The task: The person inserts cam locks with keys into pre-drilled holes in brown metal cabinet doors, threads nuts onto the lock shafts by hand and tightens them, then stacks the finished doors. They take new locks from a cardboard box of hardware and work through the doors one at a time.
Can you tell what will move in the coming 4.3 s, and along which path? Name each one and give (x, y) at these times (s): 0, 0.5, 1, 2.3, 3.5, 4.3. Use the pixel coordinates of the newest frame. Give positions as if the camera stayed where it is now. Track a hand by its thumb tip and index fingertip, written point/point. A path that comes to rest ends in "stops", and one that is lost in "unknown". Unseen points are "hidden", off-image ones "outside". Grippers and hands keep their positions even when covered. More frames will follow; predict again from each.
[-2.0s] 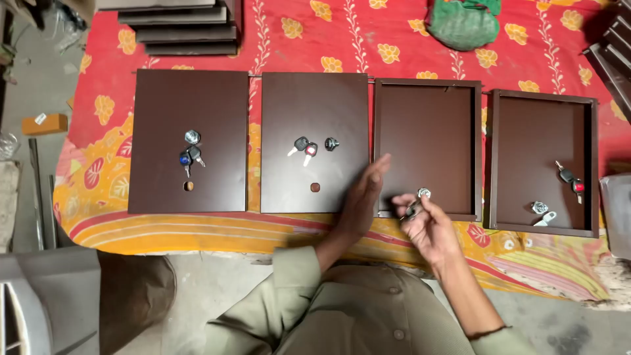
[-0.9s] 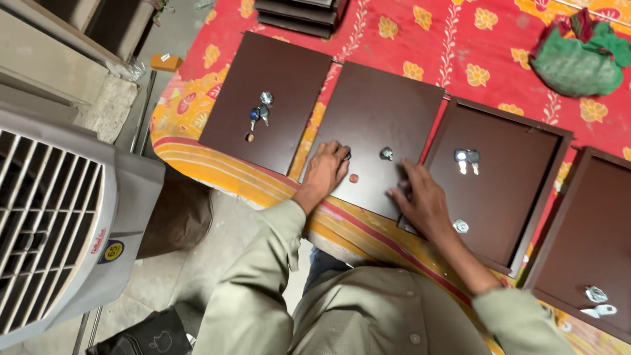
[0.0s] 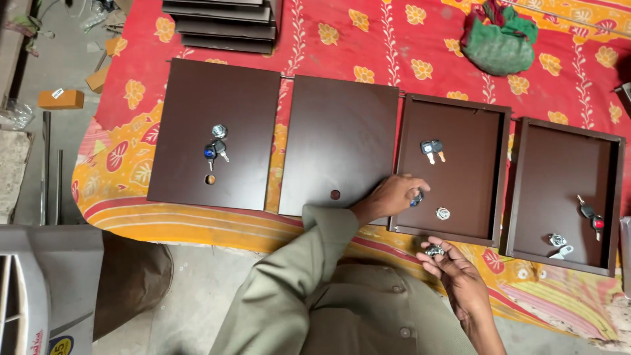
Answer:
pair of keys: (416, 198) (399, 214) hidden hidden hidden hidden
silver cam lock: (434, 251) (432, 235) (392, 206) (367, 206) stops
left hand: (416, 189)/(426, 188) (416, 215)/(413, 210) (387, 203)/(386, 200) (364, 196)/(361, 213) (370, 205)/(368, 205) (371, 203)/(366, 215)
right hand: (440, 254)/(430, 241) (429, 245)/(429, 229) (394, 212)/(395, 199) (373, 213)/(375, 201) stops

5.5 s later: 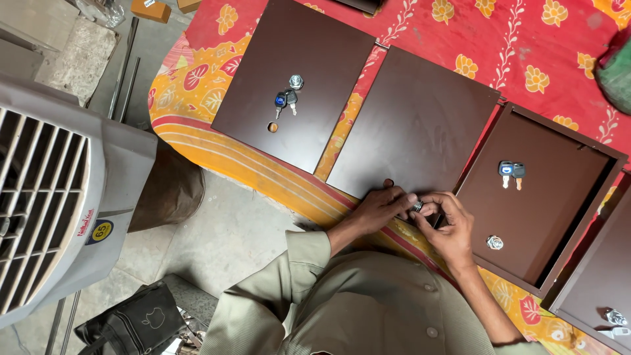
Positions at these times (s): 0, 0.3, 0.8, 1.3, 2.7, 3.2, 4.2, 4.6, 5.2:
silver cam lock: (417, 205) (417, 205) (409, 208) (412, 205) (418, 208) (416, 220) (415, 196) (418, 187) (426, 190)
left hand: (414, 198)/(406, 208) (414, 200)/(409, 208) (411, 193)/(404, 215) (408, 198)/(403, 201) (414, 212)/(420, 199) (413, 229)/(426, 208) (354, 208)/(356, 204) (372, 198)/(373, 192) (378, 191)/(370, 195)
right hand: (416, 213)/(423, 200) (416, 212)/(422, 198) (412, 216)/(418, 201) (413, 212)/(420, 198) (423, 215)/(420, 200) (424, 222)/(421, 213) (415, 204)/(420, 191) (419, 196)/(426, 185) (424, 199)/(433, 187)

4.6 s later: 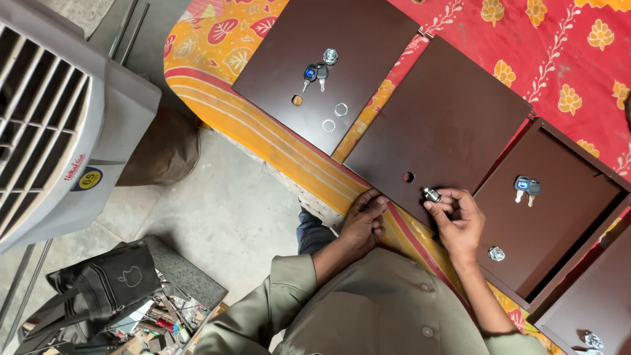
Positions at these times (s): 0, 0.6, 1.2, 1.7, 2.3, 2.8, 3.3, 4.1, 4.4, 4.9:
brown metal cabinet door: (440, 132) (437, 134) (439, 140) (440, 143) (436, 143) (431, 141) (427, 141) stops
silver cam lock: (431, 194) (440, 199) (443, 212) (435, 207) (416, 190) (424, 189) (414, 188) (413, 188) (409, 187) (406, 189)
left hand: (382, 199)/(382, 192) (390, 192)/(381, 195) (406, 200)/(398, 197) (399, 203)/(395, 203) stops
right hand: (431, 203)/(439, 193) (437, 207)/(448, 196) (442, 222)/(452, 212) (434, 215)/(442, 205) (415, 198)/(420, 186) (424, 198)/(433, 184) (413, 196)/(420, 185) (403, 193)/(427, 193) (405, 192)/(413, 181) (411, 199)/(404, 185)

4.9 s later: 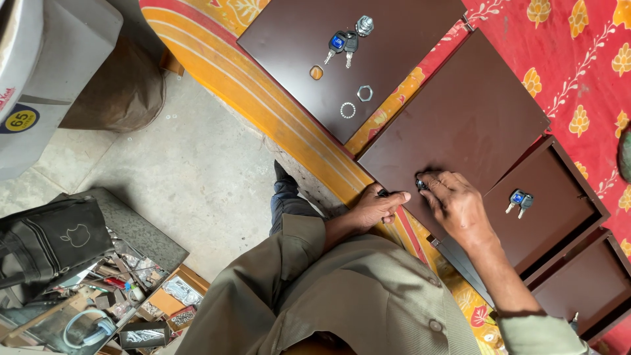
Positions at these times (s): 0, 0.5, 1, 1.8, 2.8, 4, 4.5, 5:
brown metal cabinet door: (455, 135) (453, 134) (453, 134) (451, 138) outside (488, 150) stops
pair of keys: (383, 193) (382, 193) (382, 193) (383, 199) (340, 172) hidden hidden hidden
silver cam lock: (421, 182) (419, 180) (422, 182) (424, 185) hidden (452, 196) (456, 197) (450, 197)
toothed metal washer: (347, 109) (347, 109) (347, 109) (347, 109) (347, 109) (464, 197) (462, 198) (452, 198)
left hand: (407, 194)/(394, 192) (406, 194)/(396, 194) (406, 195)/(395, 194) (405, 202)/(402, 203) (364, 164)/(364, 151) (454, 202)/(459, 198) (458, 204)/(459, 192) (460, 207)/(461, 196)
right hand: (424, 194)/(421, 177) (420, 192)/(417, 174) (430, 180)/(439, 170) (534, 102)/outside outside (455, 218)/(454, 206) (454, 217)/(452, 207) (450, 217)/(448, 206)

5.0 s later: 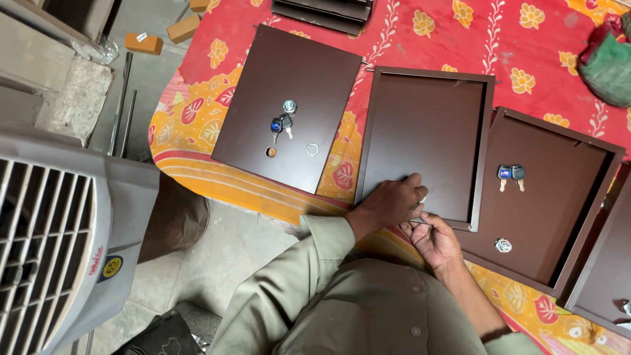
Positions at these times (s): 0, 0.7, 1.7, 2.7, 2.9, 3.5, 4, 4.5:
brown metal cabinet door: (426, 148) (426, 151) (419, 150) (414, 148) stops
silver cam lock: (418, 196) (414, 198) (407, 197) (403, 197) stops
silver hex nut: (312, 150) (312, 150) (309, 163) (404, 197) stops
left hand: (420, 204)/(417, 194) (378, 186)/(384, 176) (314, 168)/(308, 156) (403, 205)/(410, 193) (395, 206)/(413, 195) (404, 203)/(409, 193) (392, 203)/(419, 195) (397, 200)/(415, 198)
right hand: (424, 214)/(421, 204) (420, 217)/(420, 209) (414, 218)/(413, 214) (409, 217)/(409, 212) stops

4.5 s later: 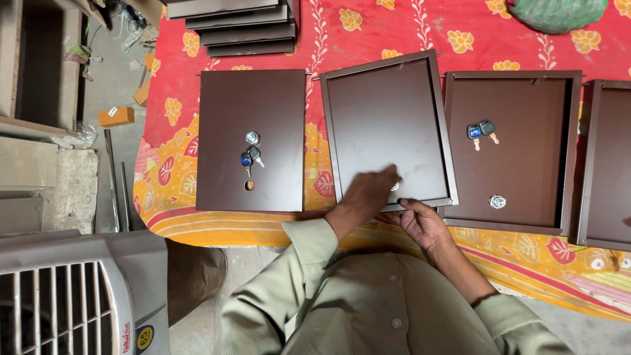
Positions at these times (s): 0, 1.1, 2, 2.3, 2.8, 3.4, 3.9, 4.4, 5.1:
brown metal cabinet door: (388, 133) (407, 138) (410, 141) (423, 136) (420, 108) (382, 137) (381, 132) (378, 137) (378, 137)
silver cam lock: (394, 185) hidden hidden (430, 181) (437, 175) (378, 180) (369, 186) stops
silver hex nut: (394, 185) hidden hidden (430, 182) (407, 182) (379, 181) (369, 187) stops
silver cam lock: (251, 138) (251, 138) (251, 138) (251, 138) (251, 138) (251, 138) (251, 138) (291, 167) (350, 211)
left hand: (387, 192)/(404, 184) (407, 189)/(402, 181) (407, 193)/(407, 191) (416, 194)/(417, 178) (350, 161)/(368, 157) (333, 171)/(321, 177) (326, 159)/(314, 137) (275, 139)/(276, 134) (352, 213)/(358, 199)
right hand: (405, 204)/(404, 197) (415, 204)/(412, 197) (423, 209)/(418, 200) (451, 195)/(450, 189) (440, 190)/(450, 191) (403, 200)/(390, 205) (427, 213)/(426, 202) (382, 216)/(380, 200) (375, 202)/(368, 197)

